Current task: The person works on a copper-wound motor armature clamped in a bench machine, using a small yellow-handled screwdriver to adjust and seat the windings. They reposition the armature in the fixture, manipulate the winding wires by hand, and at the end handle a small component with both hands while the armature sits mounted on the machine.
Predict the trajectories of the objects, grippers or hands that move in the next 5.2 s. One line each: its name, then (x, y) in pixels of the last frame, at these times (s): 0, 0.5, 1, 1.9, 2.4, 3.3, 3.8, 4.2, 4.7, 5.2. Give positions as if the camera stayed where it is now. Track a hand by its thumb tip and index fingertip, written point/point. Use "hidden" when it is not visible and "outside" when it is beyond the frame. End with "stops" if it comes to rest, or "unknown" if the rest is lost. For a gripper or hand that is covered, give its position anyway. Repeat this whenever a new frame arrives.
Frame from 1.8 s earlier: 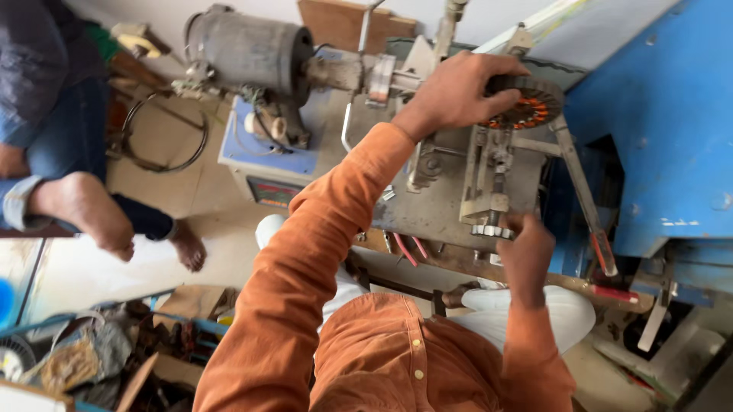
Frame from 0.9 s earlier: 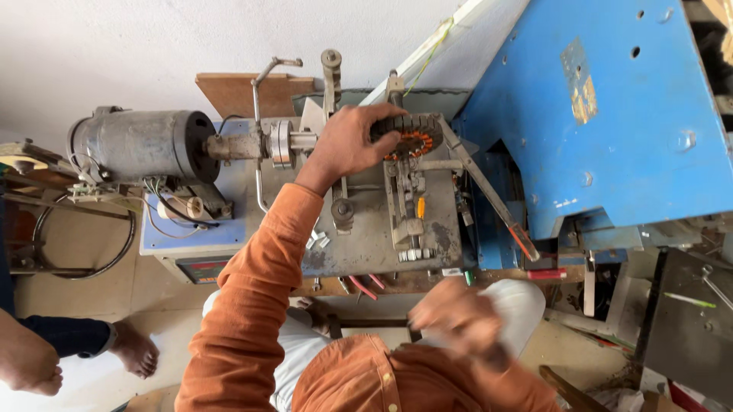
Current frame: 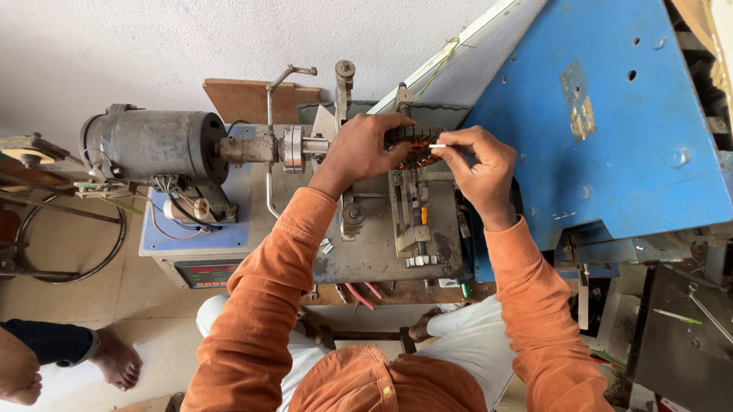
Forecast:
copper-wound motor armature: (415, 145) (408, 122) (409, 104) (409, 104) (408, 105) (419, 138) (413, 134) stops
yellow-handled screwdriver: (424, 217) (424, 217) (424, 217) (424, 217) (424, 217) (429, 221) (495, 144) (475, 133) (463, 129) (456, 105)
small white insulation strip: (438, 145) (431, 142) (428, 137) (428, 134) (428, 136) (436, 200) (439, 230) stops
left hand: (403, 148)/(409, 124) (398, 126)/(404, 107) (402, 111)/(406, 94) (404, 113)/(408, 94) (400, 113)/(406, 95) (408, 139)/(413, 117) (402, 136)/(406, 116) stops
right hand: (434, 146)/(446, 139) (425, 124)/(428, 118) (420, 116)/(424, 116) (427, 107)/(426, 105) (424, 110)/(420, 102) (413, 218)/(436, 220) (475, 136)/(487, 125) (449, 123)/(464, 117) (436, 120)/(452, 113) (433, 100)/(445, 92)

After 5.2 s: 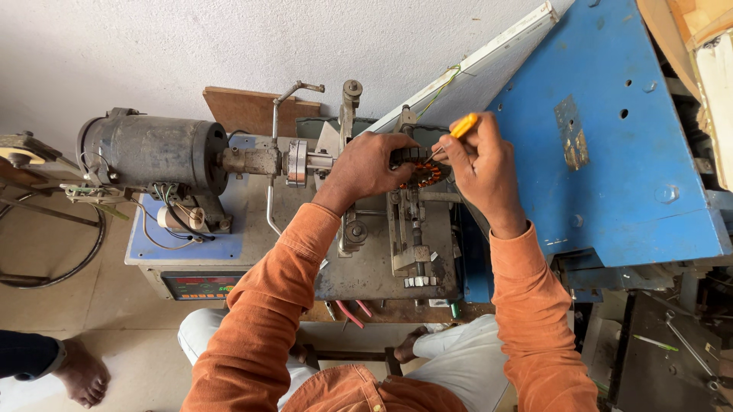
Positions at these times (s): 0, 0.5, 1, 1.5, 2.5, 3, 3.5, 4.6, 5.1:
copper-wound motor armature: (418, 165) (420, 165) (427, 171) (428, 159) (423, 164) (419, 141) (416, 139) (431, 183) (431, 188)
yellow-handled screwdriver: (457, 133) (449, 144) (460, 146) (471, 148) (452, 174) (441, 168) (436, 175) (507, 179) (451, 237)
left hand: (408, 168)/(414, 147) (414, 168)/(415, 148) (427, 170)/(423, 152) (424, 162)/(422, 141) (411, 166)/(414, 147) (413, 149)/(413, 132) (406, 147)/(409, 132) (423, 184)/(426, 162) (422, 185)/(425, 164)
right hand: (446, 134)/(458, 127) (435, 150)/(452, 138) (448, 152)/(462, 141) (461, 149)/(468, 141) (436, 172)/(441, 163) (423, 152)/(428, 146) (419, 151)/(424, 148) (490, 192)/(493, 178) (428, 283)/(432, 270)

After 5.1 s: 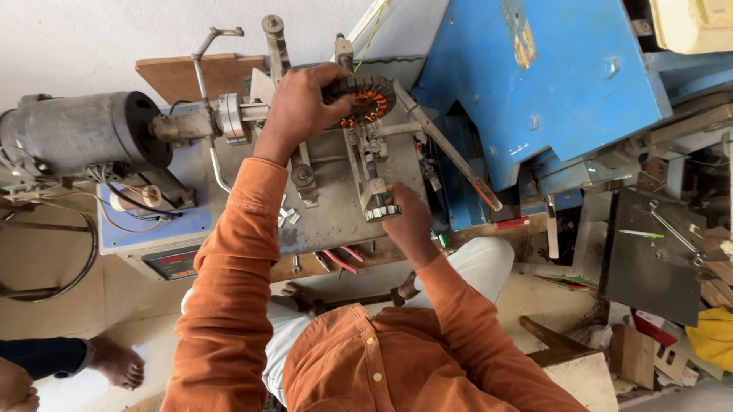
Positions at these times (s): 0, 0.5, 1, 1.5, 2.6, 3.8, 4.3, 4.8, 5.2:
copper-wound motor armature: (360, 100) (357, 99) (349, 96) (338, 91) (333, 79) (326, 79) (324, 78) (333, 86) (347, 78)
yellow-handled screwdriver: (401, 147) (372, 198) stops
small white insulation strip: (407, 183) (406, 183) (384, 96) (376, 88) (371, 91) hidden hidden (365, 92) (364, 92)
left hand: (348, 99)/(347, 75) (344, 95)/(344, 69) (339, 96)/(337, 72) (331, 95)/(330, 71) (328, 86)/(327, 67) (320, 87)/(322, 67) (318, 85)/(320, 64) (327, 94)/(330, 72) (339, 90)/(333, 64)
right hand: (390, 205)/(390, 191) (401, 186)/(406, 182) (366, 97)/(366, 92) (349, 89)/(347, 82) (335, 86)/(333, 81) (323, 83)/(324, 79) (323, 83)/(321, 74) (340, 87)/(344, 74) (350, 84)/(352, 55)

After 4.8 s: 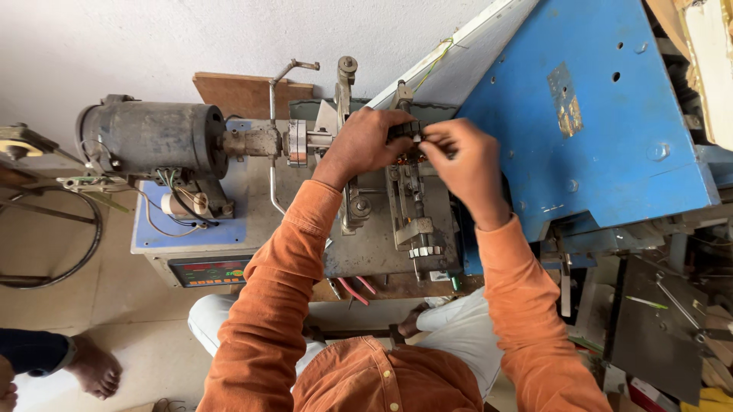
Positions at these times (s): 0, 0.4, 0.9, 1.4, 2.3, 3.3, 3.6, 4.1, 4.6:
copper-wound motor armature: (412, 136) (428, 132) (432, 127) (427, 128) (424, 131) (423, 128) (421, 126) (424, 135) (430, 142)
yellow-handled screwdriver: (413, 246) (413, 246) (413, 246) (413, 246) (413, 246) (413, 246) (413, 246) (413, 246) (427, 206)
small white insulation strip: (417, 138) (426, 134) (428, 128) hidden hidden hidden hidden hidden hidden
left hand: (406, 143)/(411, 123) (417, 141)/(415, 116) (422, 133)/(420, 113) (417, 133)/(422, 111) (414, 135)/(418, 114) (413, 134)/(415, 113) (410, 131)/(414, 111) (419, 133)/(415, 117) (422, 147)/(423, 120)
right hand: (425, 140)/(431, 129) (431, 137)/(438, 113) (434, 129)/(441, 108) (431, 129)/(441, 105) (426, 133)/(435, 108) (427, 131)/(435, 104) (426, 126)/(432, 105) (463, 152)/(466, 138) (422, 253)/(428, 246)

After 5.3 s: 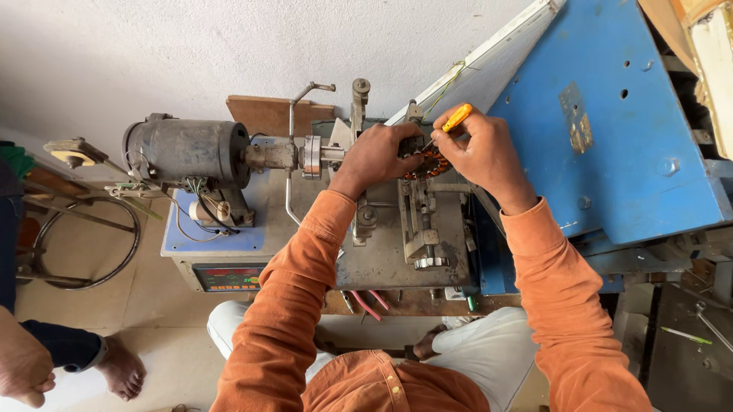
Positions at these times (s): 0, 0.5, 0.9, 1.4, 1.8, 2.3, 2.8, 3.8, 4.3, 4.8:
copper-wound motor armature: (425, 156) (422, 153) (423, 154) (424, 151) (429, 146) (429, 147) (430, 146) (434, 161) (439, 166) (438, 168)
yellow-handled screwdriver: (452, 121) (428, 124) (428, 113) (453, 134) (466, 127) (498, 134) (478, 149) (534, 196) (437, 232) (437, 232)
left hand: (417, 160)/(418, 136) (414, 158)/(416, 135) (414, 160)/(415, 134) (419, 153)/(417, 133) (420, 149)/(418, 131) (421, 150)/(416, 132) (421, 150)/(419, 131) (431, 161)/(433, 136) (434, 163)/(441, 140) (436, 167)/(439, 142)
right hand: (435, 132)/(441, 127) (421, 137)/(430, 129) (418, 130)/(425, 122) (434, 142)/(442, 137) (442, 139)/(450, 136) (476, 134)/(482, 131) (456, 145)/(465, 144) (506, 199)/(511, 196) (444, 278)/(444, 272) (348, 318)/(343, 274)

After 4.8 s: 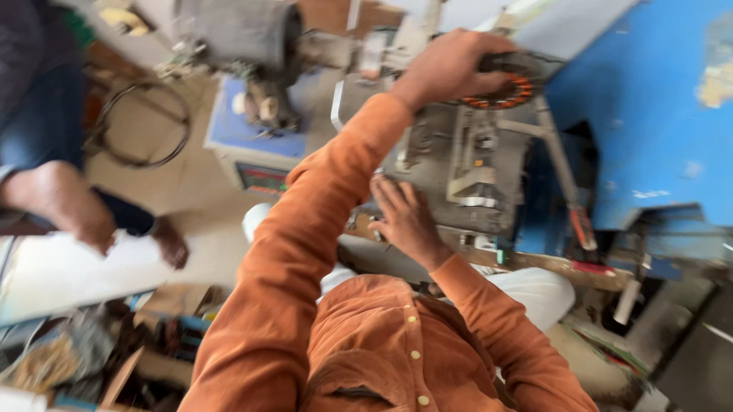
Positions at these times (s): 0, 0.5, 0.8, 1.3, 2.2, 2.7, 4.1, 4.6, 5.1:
copper-wound motor armature: (504, 80) (508, 72) (511, 67) (504, 68) (505, 72) (500, 68) (497, 61) stops
yellow-handled screwdriver: (481, 161) (481, 161) (481, 161) (481, 161) (529, 155) (570, 150) (560, 69) (556, 69) (556, 48)
small white insulation strip: hidden hidden hidden (519, 161) (488, 169) stops
left hand: (502, 78)/(515, 47) (496, 67)/(515, 43) (497, 63)/(517, 40) (493, 67)/(511, 40) (490, 70)/(513, 42) (487, 70)/(508, 37) (490, 61)/(505, 37) stops
right hand: (370, 227)/(373, 182) (393, 244)/(394, 245) (465, 253)/(470, 244) (519, 164)/(522, 158) (472, 211)/(477, 198) (541, 180)/(564, 157) (514, 55)/(524, 53) stops

